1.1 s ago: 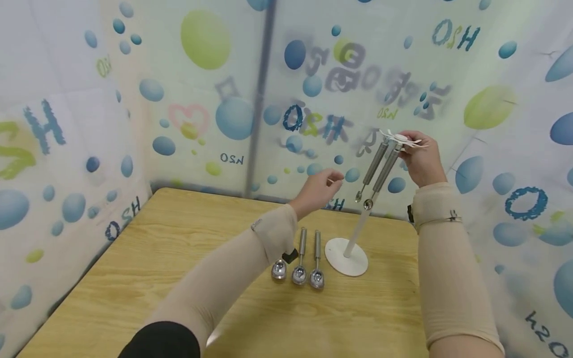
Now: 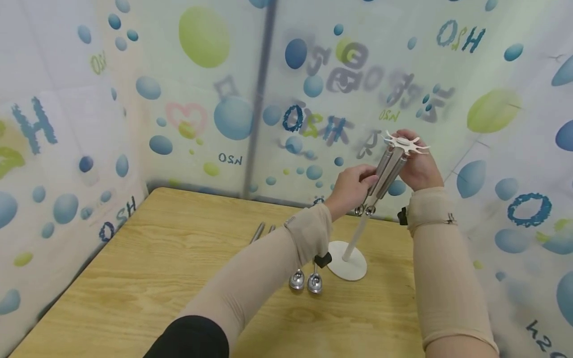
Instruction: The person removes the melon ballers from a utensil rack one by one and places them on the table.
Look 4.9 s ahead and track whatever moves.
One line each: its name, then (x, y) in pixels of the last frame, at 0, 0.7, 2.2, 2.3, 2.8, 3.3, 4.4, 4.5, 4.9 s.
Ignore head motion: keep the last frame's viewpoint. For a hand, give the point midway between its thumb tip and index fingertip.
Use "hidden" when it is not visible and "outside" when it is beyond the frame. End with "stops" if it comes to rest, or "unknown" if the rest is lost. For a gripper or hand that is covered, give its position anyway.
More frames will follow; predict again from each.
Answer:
small steel melon baller: (377, 176) (372, 177) (366, 180) (366, 179) (352, 182) (336, 184) (296, 193) (292, 194) (274, 197)
left hand: (376, 174) (371, 171) (367, 173) (365, 173) (351, 175) (336, 177) (296, 185) (291, 185) (272, 190)
right hand: (396, 134) (416, 142) (415, 149) stops

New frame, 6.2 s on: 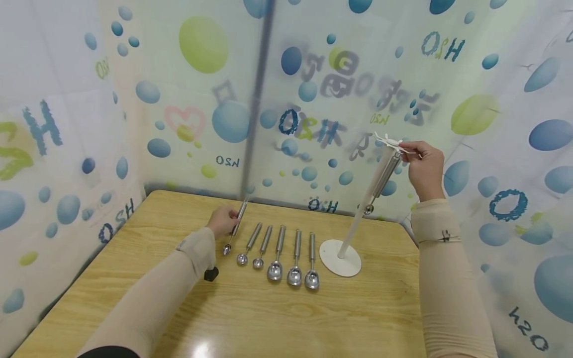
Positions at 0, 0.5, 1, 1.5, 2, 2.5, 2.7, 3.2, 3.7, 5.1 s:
small steel melon baller: (236, 228) (236, 234) (236, 236) (237, 237) (240, 238) (245, 239) stops
small steel melon baller: (384, 180) (384, 180) (384, 180) (384, 180) (384, 180) (384, 180) (384, 180) (383, 184) (372, 185) (325, 194)
left hand: (234, 219) (235, 227) (234, 230) (239, 222) (288, 204) (353, 185) (370, 178) (381, 176) (370, 179) (323, 186)

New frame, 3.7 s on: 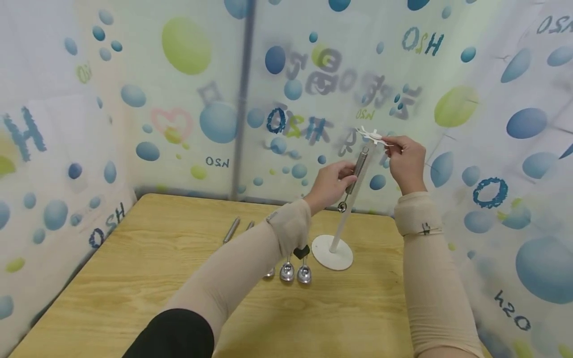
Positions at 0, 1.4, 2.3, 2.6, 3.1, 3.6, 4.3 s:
small steel melon baller: (355, 178) (311, 189) (265, 195) (240, 202) (212, 218) (208, 230) (210, 233)
left hand: (354, 173) (311, 182) (263, 190) (239, 194) (212, 210) (207, 223) (209, 227)

